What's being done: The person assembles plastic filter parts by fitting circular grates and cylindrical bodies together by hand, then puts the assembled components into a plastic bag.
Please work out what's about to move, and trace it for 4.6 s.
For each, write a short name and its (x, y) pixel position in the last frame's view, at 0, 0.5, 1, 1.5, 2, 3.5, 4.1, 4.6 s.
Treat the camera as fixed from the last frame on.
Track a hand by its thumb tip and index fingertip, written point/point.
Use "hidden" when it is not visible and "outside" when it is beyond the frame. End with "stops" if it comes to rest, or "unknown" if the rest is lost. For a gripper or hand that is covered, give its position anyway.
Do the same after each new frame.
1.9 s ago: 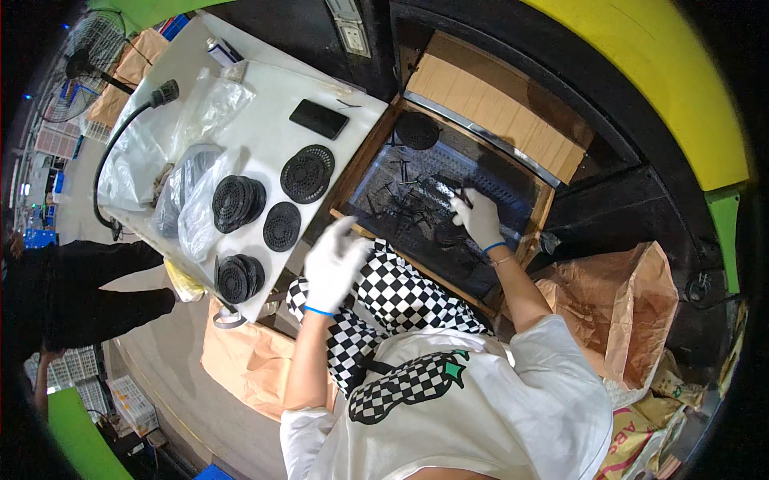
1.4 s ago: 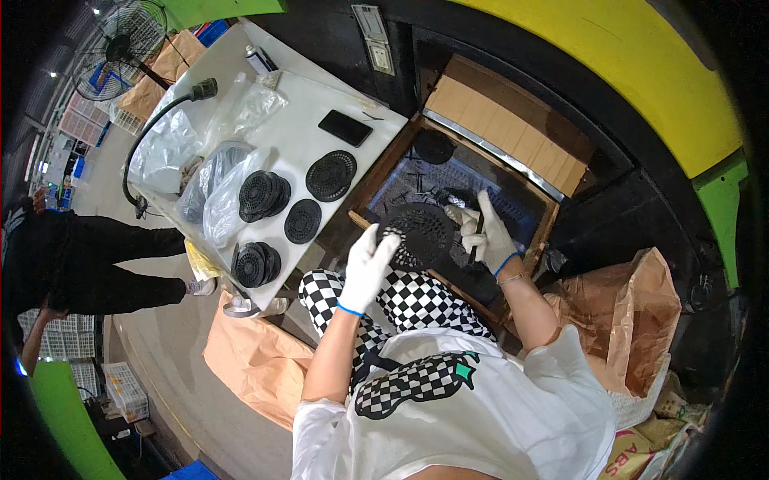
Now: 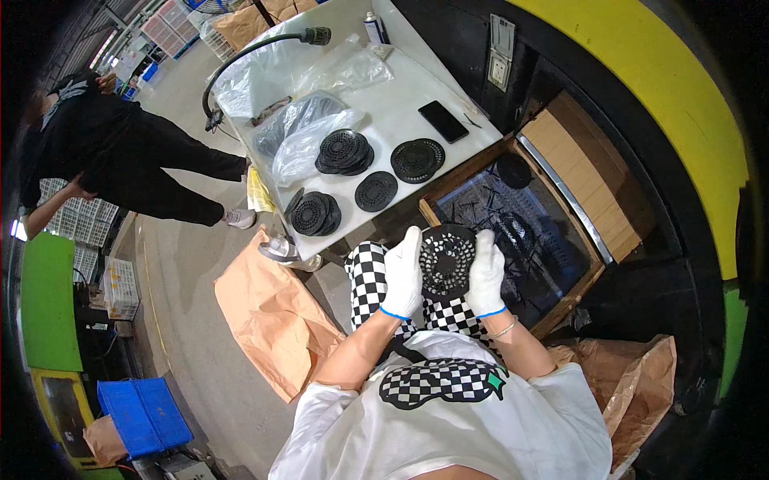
large black round grate: (446, 260) (425, 255) (446, 250) (409, 165) (416, 163) stops
small black round grate: hidden hidden hidden hidden hidden (437, 260) (433, 281) hidden
left hand: (420, 229)/(424, 256) (393, 221)/(408, 228) (429, 204)/(429, 223) (392, 165)/(376, 160) (452, 212)/(441, 192) (435, 224)/(444, 238) (431, 239)/(435, 251) (372, 198)/(364, 207)
right hand: (482, 234)/(459, 243) (443, 233)/(434, 244) (472, 220)/(458, 240) (506, 240)/(521, 222) (510, 218)/(512, 214) (462, 230)/(427, 233) (457, 243)/(429, 248) (520, 224)/(506, 227)

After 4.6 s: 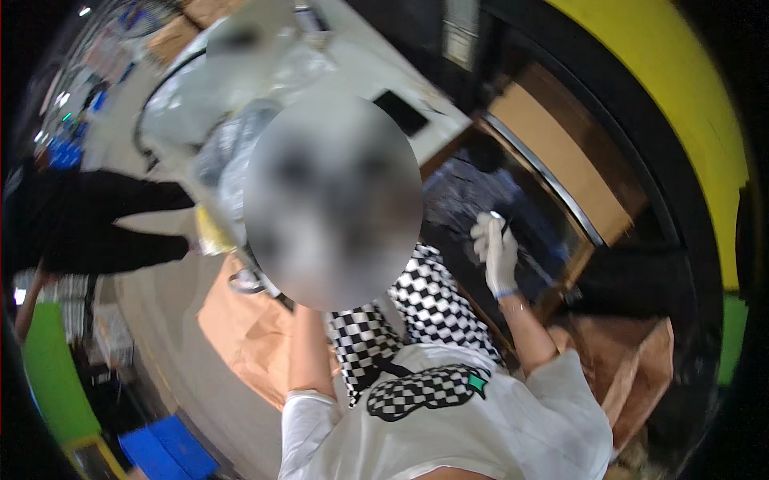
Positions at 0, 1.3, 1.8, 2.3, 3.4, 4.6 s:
large black round grate: hidden (453, 271) (437, 273) (416, 261) (402, 297) (401, 195)
left hand: (325, 216)/(319, 226) (441, 242)/(435, 229) (425, 260)/(422, 242) (384, 231)/(388, 219) (384, 251)/(383, 273) (370, 196)/(355, 184)
right hand: (496, 218)/(481, 221) (500, 250)/(498, 230) (473, 257)/(477, 235) (478, 211)/(468, 231) (412, 274)/(416, 264) (420, 177)/(418, 187)

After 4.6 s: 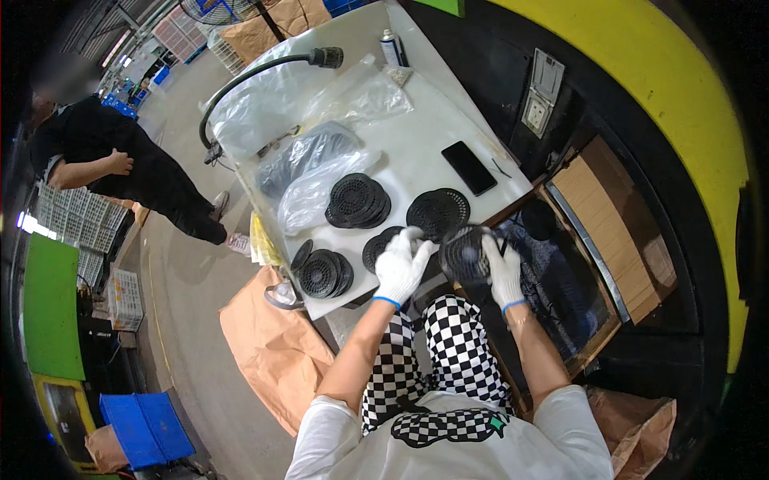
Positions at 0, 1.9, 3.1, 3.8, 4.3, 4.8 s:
large black round grate: (469, 256) (449, 221) stops
large black round grate: hidden hidden (516, 341) (482, 319) (469, 333) (461, 349)
left hand: (438, 248)/(425, 233) (361, 276)/(348, 271) (502, 352)/(524, 325) (470, 314)/(474, 302) (467, 318)/(464, 303) (465, 320)/(454, 328)
right hand: (486, 240)/(482, 249) (550, 317)/(545, 315) (537, 323)/(535, 324) (518, 327)/(524, 314) (500, 321)/(501, 297) (486, 326)/(475, 327)

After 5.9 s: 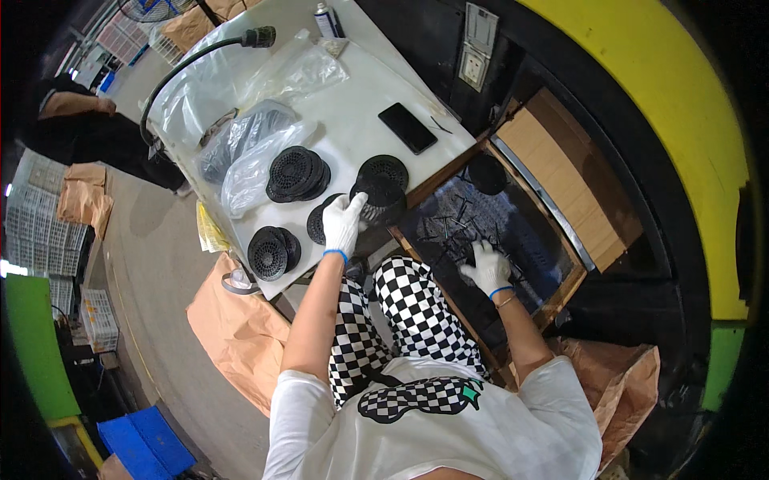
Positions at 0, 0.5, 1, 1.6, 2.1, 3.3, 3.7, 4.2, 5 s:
large black round grate: (377, 199) (380, 172) stops
small black round grate: hidden (479, 228) (419, 303) (421, 307) (405, 305) (336, 218) stops
left hand: (362, 193)/(364, 206) (373, 210)/(377, 207) (426, 273)/(416, 277) (423, 274)/(422, 283) (407, 271)/(398, 288) (346, 240)/(322, 204) (295, 263)/(267, 222) (270, 261)/(242, 255) (290, 268)/(259, 244)
right hand: (462, 265)/(475, 248) (492, 231)/(493, 232) (433, 272)/(431, 275) (450, 263)/(411, 277) (423, 275)/(411, 282) (385, 208)/(391, 196) (471, 271)/(476, 259) (285, 240)/(293, 209) (295, 269)/(269, 222)

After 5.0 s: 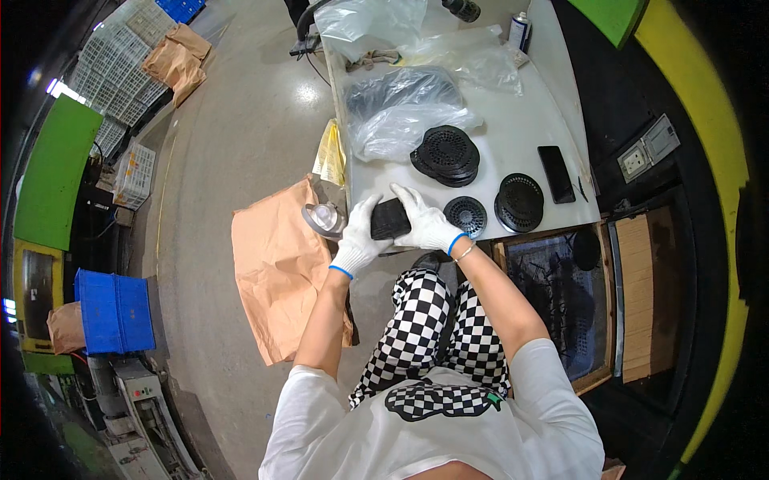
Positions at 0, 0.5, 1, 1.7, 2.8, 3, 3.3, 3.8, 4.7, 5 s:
stack of small black round grates: (389, 218) (391, 199) (394, 216) (462, 310) (490, 364) (491, 359) (489, 356) (492, 359) (484, 349) (484, 347)
left hand: (391, 237)/(374, 198) (393, 223)/(375, 177) (400, 232)/(379, 188) (475, 347)/(478, 277) (466, 368)/(462, 314) (463, 368)/(466, 346) (468, 369)/(464, 354) (472, 372)/(465, 357) (473, 371)/(473, 355) (466, 367)/(478, 348)
right hand: (397, 242)/(397, 184) (392, 225)/(401, 172) (396, 217)/(407, 186) (480, 280)/(460, 273) (512, 339)/(478, 318) (514, 336)/(481, 313) (527, 315)/(487, 310) (527, 328)/(489, 314) (471, 329)/(479, 309) (492, 318)/(479, 305)

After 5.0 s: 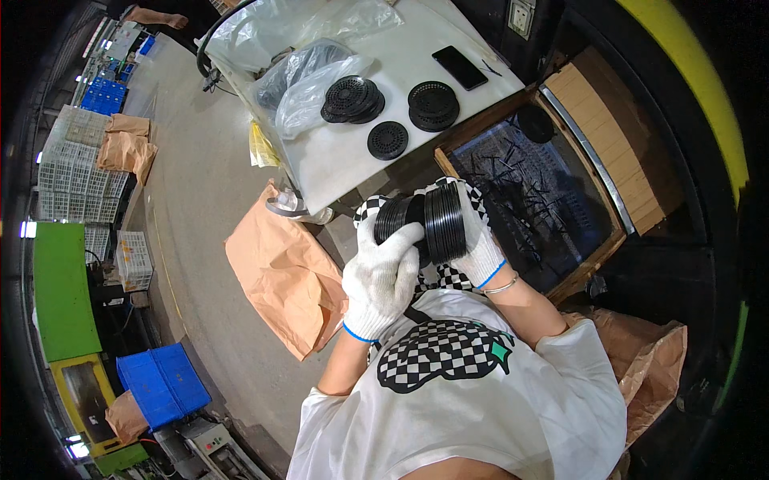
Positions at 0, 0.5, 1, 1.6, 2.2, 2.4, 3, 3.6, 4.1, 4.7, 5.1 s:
stack of small black round grates: (422, 227) (420, 227) (421, 225) (424, 226) (428, 224) (422, 222) (421, 220) (368, 196) (325, 166) (309, 149) (303, 147)
thin bunch of black round grates: hidden hidden hidden hidden hidden hidden hidden (396, 176) (345, 93) stops
left hand: (410, 251)/(412, 227) (427, 253)/(417, 234) (431, 251)/(428, 229) (427, 252)/(425, 232) (431, 256)/(434, 237) (442, 248)/(428, 235) (433, 242)/(419, 221) (366, 199)/(327, 181) (322, 165)/(297, 157) (327, 176)/(303, 142) (351, 164)/(343, 157)
right hand: (437, 207)/(422, 202) (454, 190)/(425, 195) (459, 186)/(423, 191) (454, 197)/(426, 196) (445, 199)/(428, 186) (460, 194)/(430, 185) (464, 188)/(434, 185) (410, 159)/(405, 153) (370, 138)/(366, 114) (316, 151)/(326, 134) (366, 85)/(385, 73)

